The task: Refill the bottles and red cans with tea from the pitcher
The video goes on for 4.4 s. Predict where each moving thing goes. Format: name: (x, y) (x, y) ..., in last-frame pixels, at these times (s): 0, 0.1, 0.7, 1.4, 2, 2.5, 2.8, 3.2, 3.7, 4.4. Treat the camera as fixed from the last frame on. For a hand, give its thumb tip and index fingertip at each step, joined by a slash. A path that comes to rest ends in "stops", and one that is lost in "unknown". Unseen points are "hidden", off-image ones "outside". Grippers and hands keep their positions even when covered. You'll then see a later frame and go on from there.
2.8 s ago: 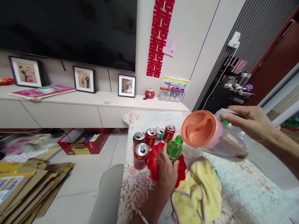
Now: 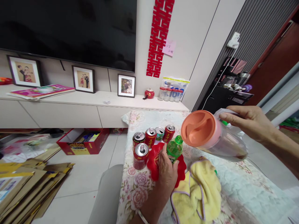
right hand: (220, 116)/(225, 123) (220, 116)/(224, 123) (220, 116)/(224, 123) (219, 117)/(222, 123) stops

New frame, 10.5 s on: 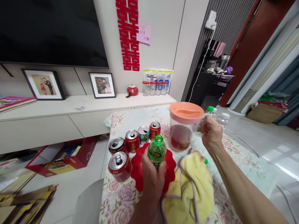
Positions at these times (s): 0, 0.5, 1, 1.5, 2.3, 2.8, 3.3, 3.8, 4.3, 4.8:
green bottle cap: (206, 161) (206, 161) (206, 161) (206, 161) (201, 156) (170, 144) (164, 142) (168, 142) stops
left hand: (160, 160)/(148, 148) (161, 160)/(148, 149) (161, 159)/(148, 148) (161, 161)/(148, 149) (165, 165)/(153, 149) (164, 166)/(153, 149) (164, 163)/(153, 149) (165, 165)/(153, 148) stops
right hand: (206, 115)/(209, 126) (199, 122)/(195, 127) (210, 142)/(208, 140) (205, 164)/(200, 160) (198, 159)/(194, 149) (169, 142)/(160, 137) (161, 142)/(155, 138) (166, 143)/(159, 132) (163, 145)/(160, 127) (165, 144)/(162, 124)

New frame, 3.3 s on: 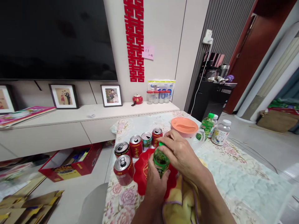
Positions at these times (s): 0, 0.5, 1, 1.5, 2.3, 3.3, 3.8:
yellow towel with purple trim: (182, 200) (182, 200) (182, 200) (182, 200) (182, 200) (188, 204) (193, 194)
left hand: (165, 168)/(154, 154) (166, 170)/(155, 153) (166, 171)/(156, 153) (166, 171)/(155, 154) (166, 171)/(156, 154) (166, 170)/(155, 154) (171, 173)/(158, 155)
right hand: (161, 145)/(156, 142) (164, 146)/(158, 136) (162, 147)/(160, 132) (164, 146)/(161, 129) (165, 145)/(157, 133) (189, 183)/(190, 180) (205, 166)/(199, 162)

